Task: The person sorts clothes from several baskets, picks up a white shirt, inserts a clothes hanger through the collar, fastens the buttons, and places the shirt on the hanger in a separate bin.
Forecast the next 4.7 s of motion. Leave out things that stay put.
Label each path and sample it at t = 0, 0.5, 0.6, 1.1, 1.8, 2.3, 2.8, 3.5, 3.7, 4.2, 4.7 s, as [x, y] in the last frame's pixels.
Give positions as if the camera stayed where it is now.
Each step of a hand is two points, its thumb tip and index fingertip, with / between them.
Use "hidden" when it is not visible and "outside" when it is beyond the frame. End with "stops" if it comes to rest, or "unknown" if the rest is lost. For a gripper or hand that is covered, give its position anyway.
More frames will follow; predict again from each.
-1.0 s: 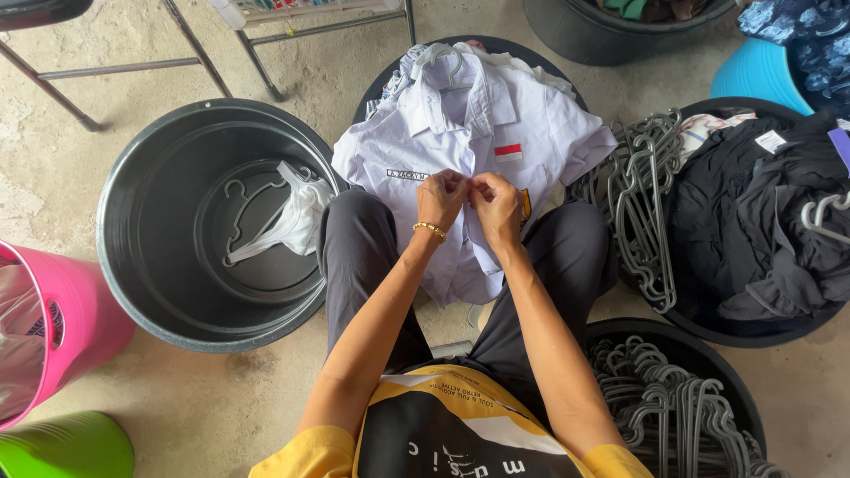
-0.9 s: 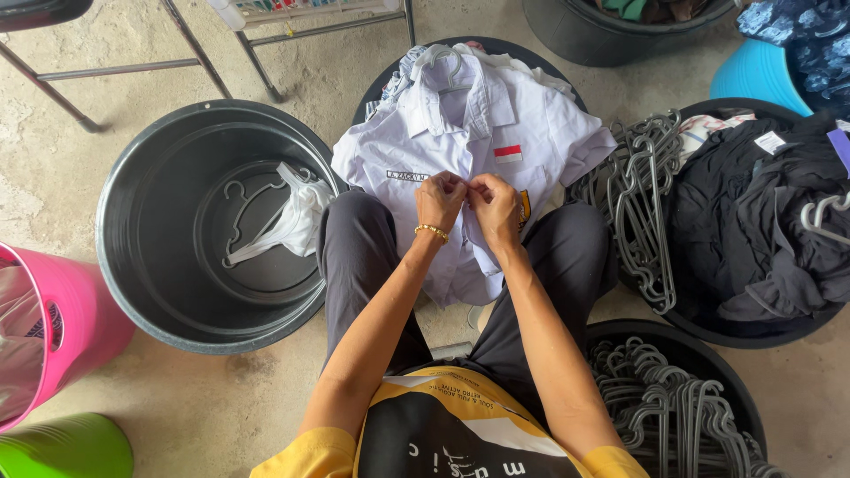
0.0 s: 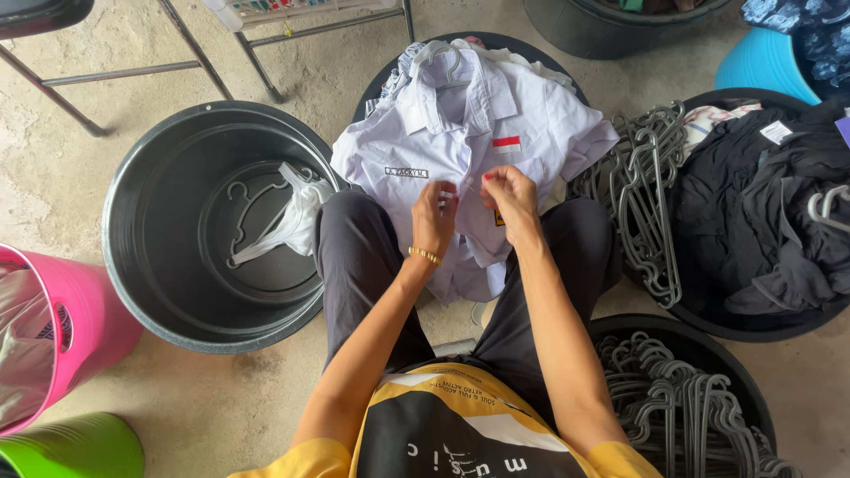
white school shirt with badge: [467, 162] [467, 154] [466, 151] [457, 145] [463, 154] stops
left hand: [453, 195]/[453, 186] [457, 206]/[456, 198] [459, 204]/[456, 194] [452, 204]/[447, 204] [461, 203]/[460, 196] [456, 208]/[460, 199] [461, 207]/[460, 202] [458, 200]/[454, 203] [455, 207]/[451, 205] [456, 213]/[451, 211] [444, 162]/[437, 147]
right hand: [484, 177]/[485, 178] [478, 225]/[481, 216] [479, 216]/[479, 211] [468, 206]/[470, 199] [471, 206]/[471, 204] [472, 211]/[470, 214] [472, 208]/[476, 202] [462, 209]/[464, 205] [467, 210]/[466, 207] [469, 217]/[469, 214] [490, 174]/[495, 163]

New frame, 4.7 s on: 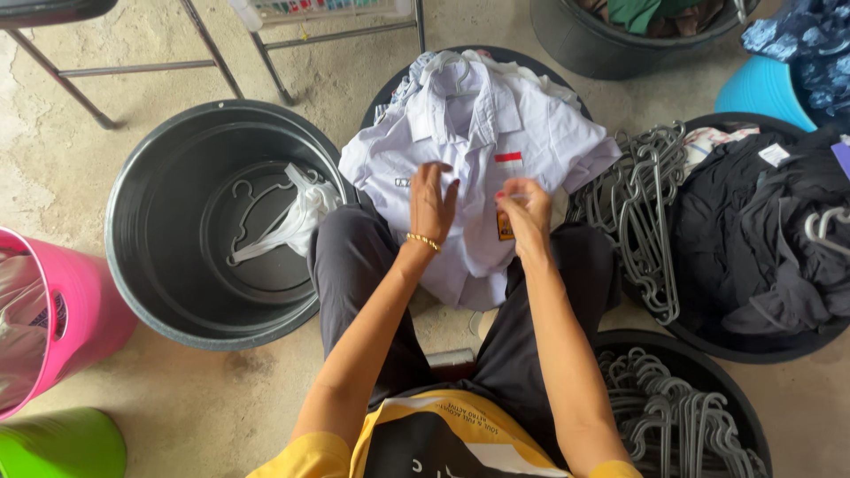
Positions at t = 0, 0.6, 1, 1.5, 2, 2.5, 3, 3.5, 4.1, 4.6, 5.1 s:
white school shirt with badge: [473, 178] [469, 187] [467, 188] [470, 206] [473, 203] [476, 207] [474, 206] [472, 206] [473, 213] [472, 215] [477, 166]
grey plastic hanger: [461, 96] [461, 96] [475, 144] [503, 158] [492, 151] [492, 138] [489, 135] [481, 129] [483, 136] [495, 144] [486, 42]
left hand: [453, 184]/[448, 169] [429, 142]/[417, 126] [459, 131]/[435, 109] [473, 157]/[471, 129] [458, 177]/[445, 163] [452, 162]/[439, 148] [445, 161]/[432, 145] [441, 153]/[425, 138] [442, 153]/[430, 140] [437, 173]/[399, 126] [421, 122]/[397, 103]
right hand: [500, 197]/[505, 186] [479, 116]/[472, 97] [489, 148]/[488, 139] [514, 166]/[510, 161] [542, 167]/[557, 129] [564, 156]/[591, 145] [544, 161]/[544, 146] [523, 173]/[541, 160] [530, 180]/[536, 170] [541, 161]/[550, 154] [527, 67]/[549, 46]

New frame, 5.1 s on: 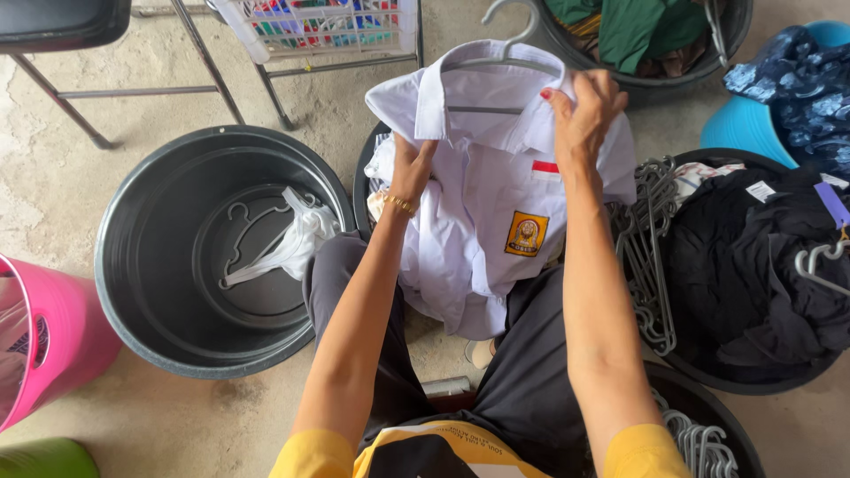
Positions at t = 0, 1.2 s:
white school shirt with badge: [489, 186] [487, 162]
grey plastic hanger: [502, 66] [472, 70]
left hand: [433, 140]/[409, 120] [450, 214]/[410, 198]
right hand: [542, 93]/[565, 74] [507, 217]/[546, 199]

